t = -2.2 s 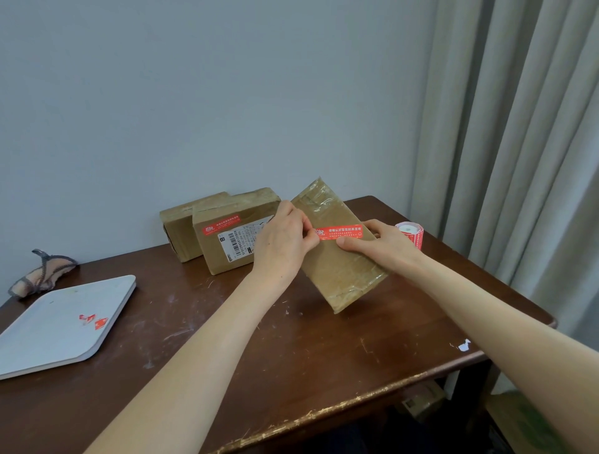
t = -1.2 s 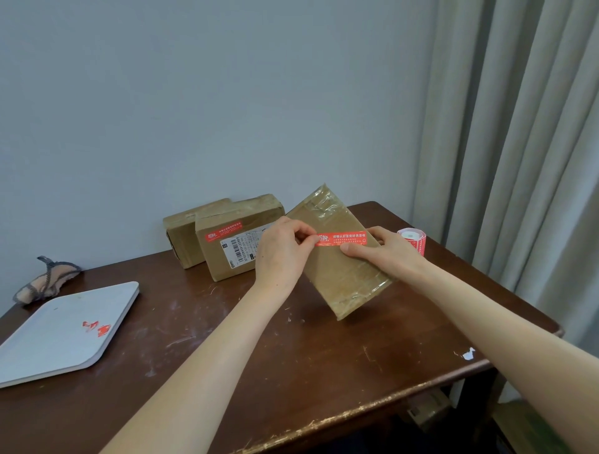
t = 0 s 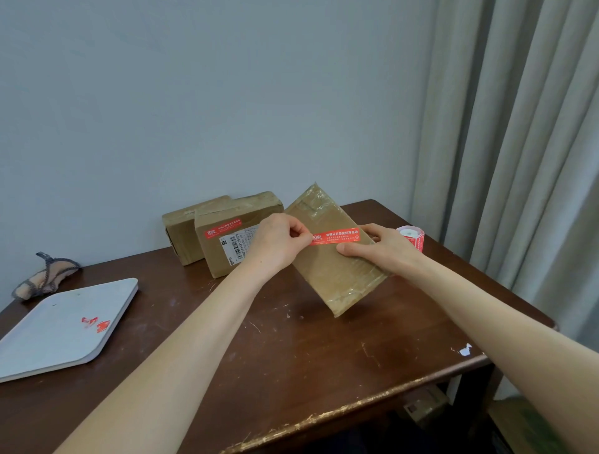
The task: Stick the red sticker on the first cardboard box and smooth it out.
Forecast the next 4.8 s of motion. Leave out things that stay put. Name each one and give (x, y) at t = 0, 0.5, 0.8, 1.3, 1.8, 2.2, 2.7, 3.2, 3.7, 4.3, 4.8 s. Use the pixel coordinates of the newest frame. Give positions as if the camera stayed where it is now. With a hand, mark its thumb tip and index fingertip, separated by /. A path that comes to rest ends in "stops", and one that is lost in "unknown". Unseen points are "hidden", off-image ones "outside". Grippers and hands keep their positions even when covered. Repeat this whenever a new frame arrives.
plain taped cardboard box: (333, 253) (332, 254) (332, 254) (329, 256) (326, 256) (334, 260) (343, 266) stops
red sticker: (335, 237) (333, 239) (332, 239) (330, 240) (323, 223) (305, 203) (317, 205) (342, 207) (341, 226) (344, 236) (341, 237)
left hand: (309, 231)/(311, 240) (307, 235)/(311, 247) (308, 237)/(310, 246) (309, 237)/(310, 244) (300, 220)/(302, 225) (278, 205)/(279, 211) (292, 207)/(291, 209) (321, 204)/(316, 204) (325, 217)/(323, 223) (328, 231)/(321, 239) (326, 233)/(320, 240)
right hand: (336, 245)/(349, 227) (334, 246)/(348, 226) (333, 246)/(346, 226) (331, 247)/(345, 226) (330, 248)/(342, 227) (341, 268)/(344, 208) (362, 181)/(363, 191) (354, 202)/(363, 210) (351, 220)/(366, 231) (350, 230)/(369, 233) (354, 232)/(373, 237)

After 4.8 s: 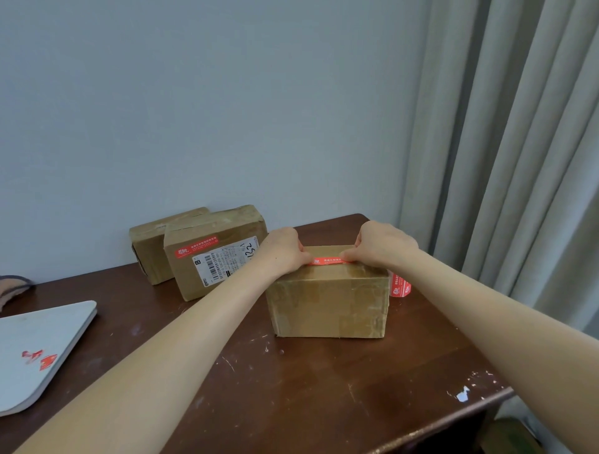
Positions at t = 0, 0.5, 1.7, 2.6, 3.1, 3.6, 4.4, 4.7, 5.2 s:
left hand: (311, 256)/(304, 263) (307, 253)/(298, 239) (327, 296)/(324, 249) (329, 299)/(310, 253) (329, 298)/(327, 252) (324, 297)/(305, 252) (328, 300)/(330, 254) (323, 299)/(311, 260) (327, 300)/(311, 253)
right hand: (342, 255)/(362, 261) (342, 256)/(357, 255) (326, 294)/(326, 256) (330, 305)/(351, 255) (329, 302)/(330, 257) (332, 305)/(342, 251) (332, 306)/(328, 257) (337, 305)/(347, 263) (334, 309)/(344, 256)

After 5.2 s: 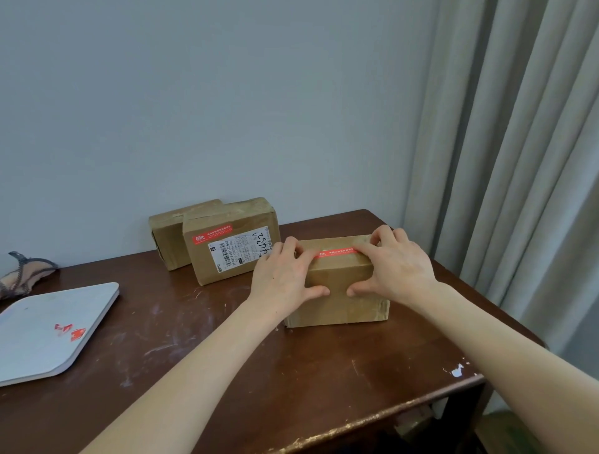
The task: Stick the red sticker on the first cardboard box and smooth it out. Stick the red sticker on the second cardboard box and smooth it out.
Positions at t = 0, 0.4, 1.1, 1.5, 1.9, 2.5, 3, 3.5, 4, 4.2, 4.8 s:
plain taped cardboard box: (337, 282) (337, 282) (337, 282) (337, 282) (337, 282) (331, 277) (335, 205) (345, 204) stops
cardboard box with shipping label: (232, 242) (232, 242) (232, 242) (232, 242) (232, 242) (232, 242) (232, 242) (232, 242) (232, 242) (232, 242) (245, 245)
red sticker: (336, 252) (336, 252) (336, 252) (336, 252) (336, 252) (336, 252) (339, 181) (348, 187) (344, 193) stops
left hand: (334, 284)/(319, 241) (333, 282)/(317, 243) (331, 277)/(319, 243) (330, 281)/(319, 238) (328, 281)/(318, 242) (303, 267)/(282, 242) (313, 196)/(301, 178) (329, 193)/(327, 197) (319, 200)/(321, 195) (277, 198)/(281, 189) (208, 232)/(197, 215)
right hand: (340, 292)/(350, 244) (341, 292)/(351, 245) (346, 289)/(357, 248) (343, 293)/(351, 244) (346, 288)/(354, 245) (345, 274)/(364, 236) (368, 202)/(370, 182) (367, 201)/(371, 187) (346, 187)/(358, 165) (291, 195)/(304, 176) (256, 229)/(267, 204)

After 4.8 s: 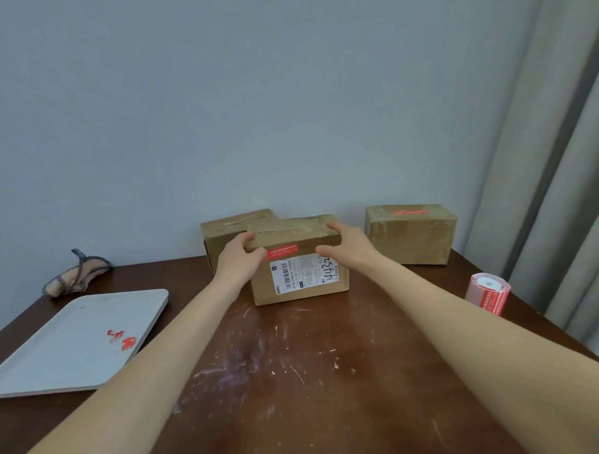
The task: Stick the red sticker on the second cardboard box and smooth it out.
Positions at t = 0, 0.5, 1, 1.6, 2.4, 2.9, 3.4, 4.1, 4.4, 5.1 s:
cardboard box with shipping label: (299, 262) (375, 296) (395, 306) (391, 302) (389, 308) (387, 307) (387, 308) (387, 309) (389, 308) (399, 311)
red sticker: (280, 252) (348, 259) (369, 263) (361, 258) (360, 262) (359, 260) (359, 261) (359, 261) (359, 262) (368, 269)
left hand: (265, 248)/(253, 228) (336, 267)/(314, 233) (344, 259)/(333, 234) (335, 254)/(334, 246) (331, 254)/(328, 250) (331, 253)/(330, 252) (330, 253)/(330, 252) (331, 249)/(328, 257) (330, 251)/(327, 258) (336, 262)/(335, 269)
right hand: (316, 248)/(327, 221) (417, 258)/(413, 243) (442, 258)/(435, 254) (436, 250)/(426, 251) (434, 257)/(427, 257) (433, 260)/(427, 258) (433, 261)/(428, 259) (433, 261)/(428, 259) (435, 259)/(428, 257) (443, 264)/(435, 259)

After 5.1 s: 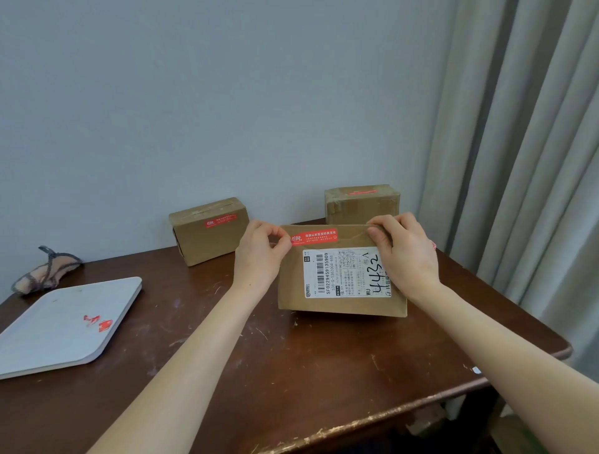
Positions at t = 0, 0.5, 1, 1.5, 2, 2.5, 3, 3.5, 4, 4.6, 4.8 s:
red sticker: (314, 237) (313, 242) (314, 245) (317, 247) (316, 252) (303, 250) (334, 212) (325, 213) (318, 230) (318, 233) (317, 235)
left hand: (287, 232)/(287, 239) (295, 242)/(285, 241) (293, 241)/(288, 246) (297, 245)/(293, 252) (298, 250)/(295, 256) (291, 248)/(289, 253) (308, 212)/(310, 212) (307, 213)/(304, 211) (301, 224)/(294, 211) stops
right hand: (373, 226)/(369, 224) (374, 232)/(371, 227) (373, 234)/(370, 227) (372, 237)/(372, 230) (373, 239)/(374, 231) (377, 252)/(376, 242) (351, 194)/(357, 204) (339, 208)/(346, 217) (329, 226)/(343, 230) (329, 230)/(344, 236) (332, 234)/(346, 237)

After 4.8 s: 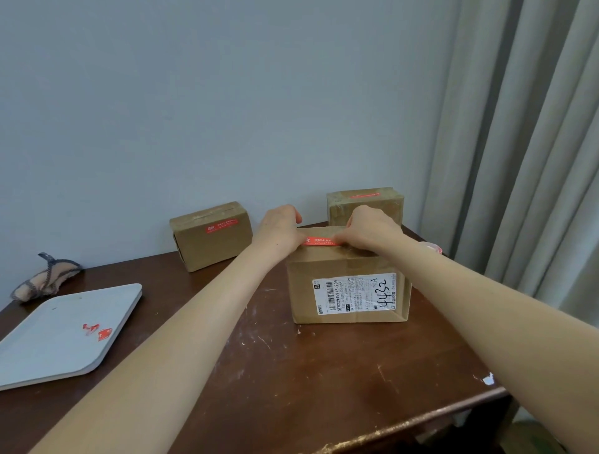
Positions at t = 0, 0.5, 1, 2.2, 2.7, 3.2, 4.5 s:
left hand: (300, 232)/(299, 218) (300, 238)/(298, 234) (303, 230)/(298, 229) (300, 231)/(296, 245) (295, 233)/(300, 242) (321, 257)/(322, 235) (325, 268)/(314, 232)
right hand: (335, 239)/(350, 242) (345, 236)/(355, 241) (338, 237)/(349, 238) (338, 237)/(353, 243) (341, 236)/(351, 243) (332, 258)/(317, 236) (334, 275)/(332, 234)

